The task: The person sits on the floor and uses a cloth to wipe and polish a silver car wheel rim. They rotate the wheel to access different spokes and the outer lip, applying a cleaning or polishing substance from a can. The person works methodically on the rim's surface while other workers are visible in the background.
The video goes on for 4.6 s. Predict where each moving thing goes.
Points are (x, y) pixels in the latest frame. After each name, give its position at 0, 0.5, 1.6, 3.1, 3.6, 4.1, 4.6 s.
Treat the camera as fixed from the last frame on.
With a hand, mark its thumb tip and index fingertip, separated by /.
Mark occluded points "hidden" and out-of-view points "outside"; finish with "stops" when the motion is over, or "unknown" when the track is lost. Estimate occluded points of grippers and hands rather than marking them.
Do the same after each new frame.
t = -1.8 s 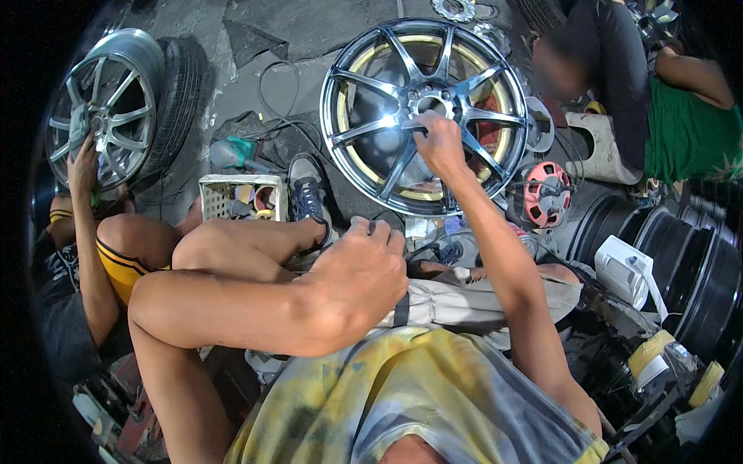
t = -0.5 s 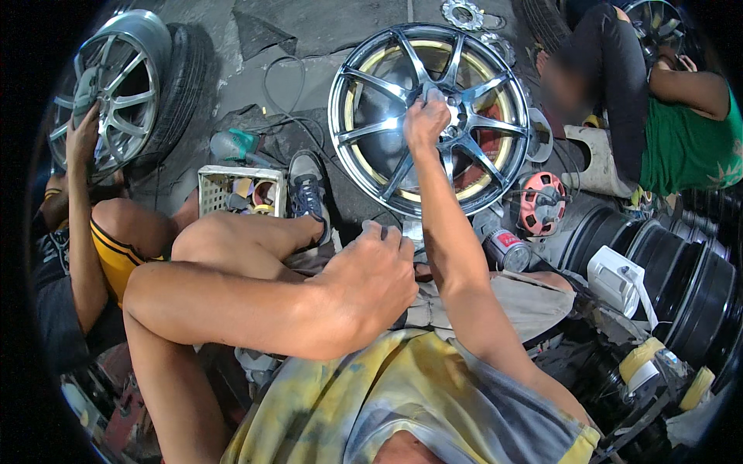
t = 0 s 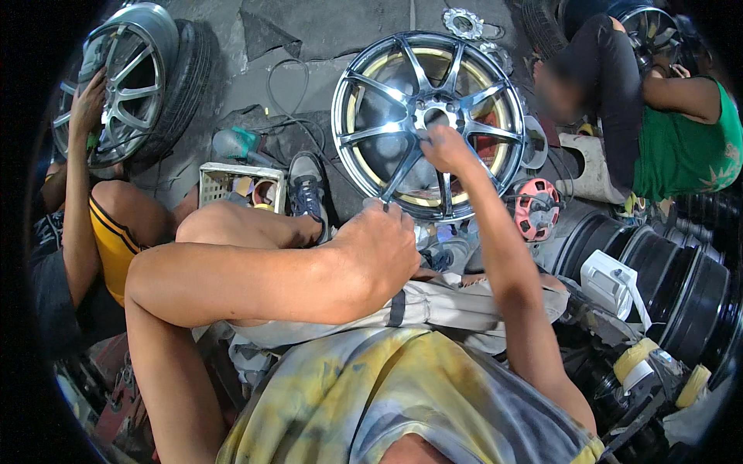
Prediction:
dark chrome spoked wheel rim: (431, 123) (431, 123) (418, 114) (442, 132) (445, 130) (445, 129) (436, 132)
small purple polishing cloth: (425, 136) (453, 182) (537, 159) (528, 122) (526, 111) (517, 121) (540, 97)
left hand: (374, 265)/(374, 254) (372, 225)/(363, 215) (382, 141)/(386, 127) (502, 55)/(478, 41) (512, 56)/(484, 42) (502, 48)/(481, 37) (481, 46)/(461, 36)
right hand: (425, 144)/(425, 141) (453, 186)/(456, 180) (548, 164)/(542, 147) (515, 138)/(523, 114) (527, 126)/(526, 110) (516, 137)/(517, 115) (535, 114)/(538, 88)

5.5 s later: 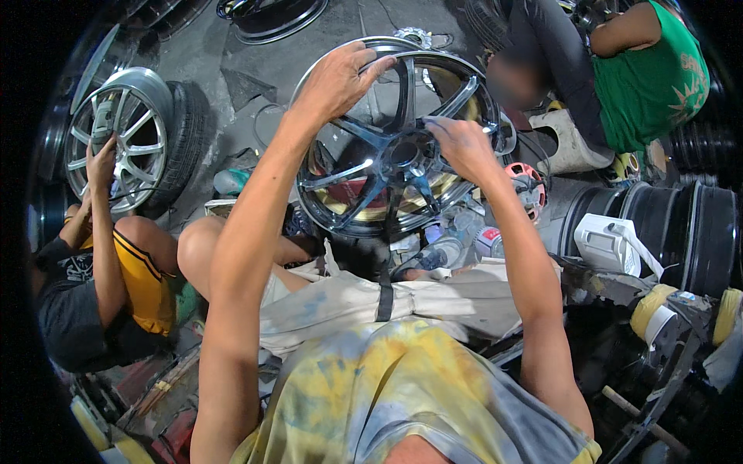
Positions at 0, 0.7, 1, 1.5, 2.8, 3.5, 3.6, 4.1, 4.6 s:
dark chrome spoked wheel rim: (398, 142) (401, 144) (399, 145) (384, 141) stops
small purple polishing cloth: (432, 123) (446, 111) (449, 102) (372, 89) (393, 134) (389, 135) (391, 139) (349, 133) (350, 129)
left hand: (389, 63)/(376, 60) (379, 65)/(362, 69) (376, 63)/(357, 67) (332, 66)/(317, 76) (358, 62)/(346, 66) (361, 63)/(351, 64) (364, 60)/(349, 69) (340, 61)/(323, 79) (342, 59)/(328, 77)
right hand: (433, 128)/(431, 124) (458, 126)/(445, 97) (458, 121)/(450, 93) (371, 102)/(373, 80) (399, 147)/(397, 144) (406, 151)/(404, 146) (404, 152)/(393, 140) (356, 143)/(353, 136) (357, 142)/(346, 123)

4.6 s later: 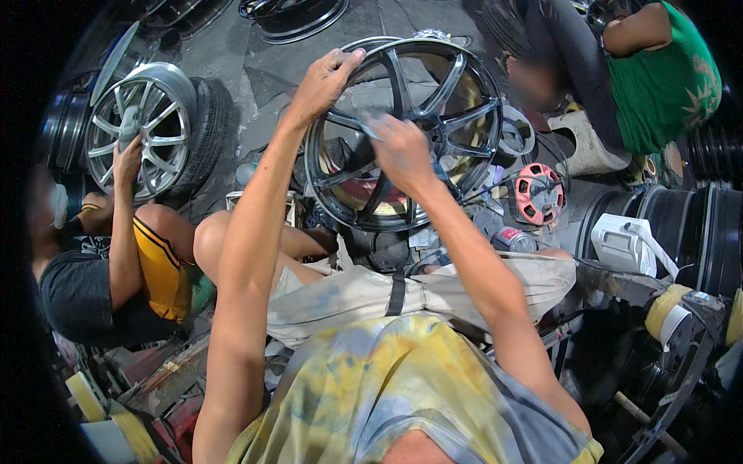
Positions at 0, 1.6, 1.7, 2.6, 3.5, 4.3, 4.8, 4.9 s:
dark chrome spoked wheel rim: (404, 136) (382, 139) (378, 141) (395, 144) stops
small purple polishing cloth: (370, 123) (431, 193) (427, 197) (479, 91) (468, 98) (449, 117) (443, 96) (450, 62)
left hand: (363, 56)/(349, 73) (343, 85)/(326, 84) (347, 75)/(329, 72) (401, 63)/(388, 57) (396, 64)/(385, 54) (394, 56)/(380, 56) (400, 54)/(391, 55) (399, 53)/(391, 53)
right hand: (378, 135)/(367, 117) (430, 185)/(430, 193) (423, 193)/(422, 202) (478, 103)/(471, 92) (472, 112)/(466, 97) (458, 125)/(449, 106) (459, 103)/(440, 86) (461, 85)/(444, 66)

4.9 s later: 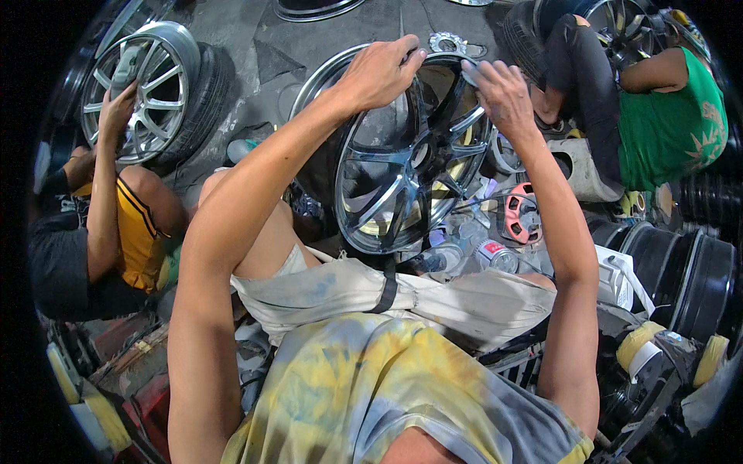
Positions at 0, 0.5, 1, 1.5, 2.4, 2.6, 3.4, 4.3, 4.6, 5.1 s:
small purple polishing cloth: (470, 72) (448, 118) (461, 79) (454, 104) (453, 74) (442, 115) (412, 109) (382, 73) (400, 139) (405, 144)
left hand: (424, 55)/(414, 53) (422, 54)/(411, 52) (417, 54)/(405, 52) (417, 53)/(406, 51) (410, 53)/(397, 50) (411, 53)/(398, 49) (377, 59)/(363, 59) (361, 50)/(351, 58) (362, 47)/(354, 55) (383, 59)/(370, 64)
right hand: (477, 97)/(463, 75) (461, 125)/(453, 120) (466, 104)/(453, 77) (467, 117)/(452, 90) (460, 101)/(446, 86) (457, 127)/(446, 121) (403, 108)/(404, 101) (385, 88)/(382, 73) (406, 148)/(400, 138) (414, 155)/(411, 148)

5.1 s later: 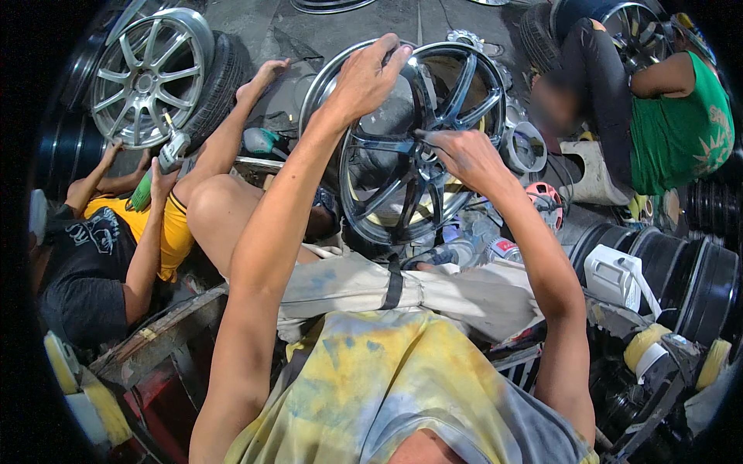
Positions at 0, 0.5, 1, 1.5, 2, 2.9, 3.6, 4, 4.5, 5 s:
small purple polishing cloth: (426, 137) (424, 150) (394, 158) (400, 157) (473, 174) (438, 185) (473, 109) (464, 126) (493, 90) (488, 100)
left hand: (409, 50)/(395, 55) (405, 57)/(390, 65) (404, 63)/(388, 75) (410, 65)/(393, 73) (420, 65)/(401, 67) (398, 48)/(381, 43) (415, 61)/(397, 56) stops
right hand: (434, 148)/(431, 141) (430, 159)/(425, 144) (388, 173)/(383, 151) (407, 163)/(406, 159) (469, 173)/(467, 172) (438, 186)/(432, 185) (475, 124)/(468, 110) (476, 137)/(468, 115) (492, 100)/(492, 85) (490, 107)/(486, 92)

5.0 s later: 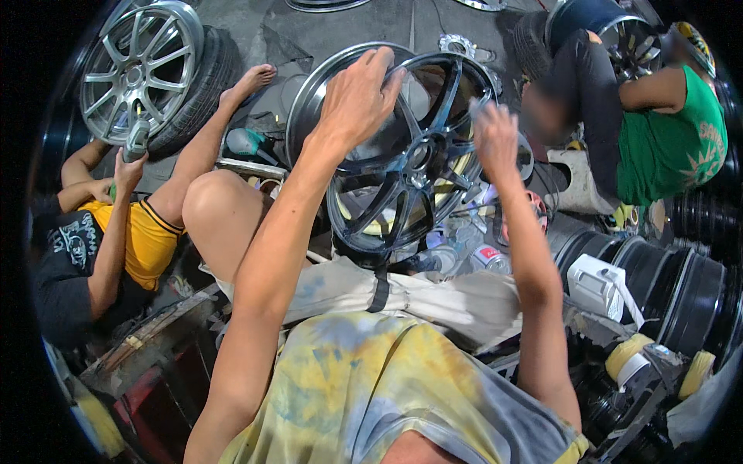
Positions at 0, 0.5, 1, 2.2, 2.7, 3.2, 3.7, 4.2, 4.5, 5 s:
small purple polishing cloth: (477, 109) (472, 116) (432, 122) (423, 132) (400, 104) (398, 102) (441, 141) (443, 89) (448, 75) (458, 79)
left hand: (403, 72)/(387, 67) (403, 74)/(387, 69) (389, 66)/(376, 69) (374, 63)/(360, 71) (365, 60)/(351, 72) (369, 65)/(354, 73) (385, 62)/(369, 68) (393, 63)/(378, 67) (394, 65)/(379, 69) (401, 64)/(389, 65)
right hand: (480, 117)/(476, 101) (475, 132)/(468, 111) (426, 127)/(425, 126) (420, 139)/(420, 123) (394, 111)/(394, 94) (401, 107)/(396, 99) (439, 136)/(433, 129) (441, 116)/(435, 100) (452, 104)/(438, 78) (458, 91)/(452, 68)

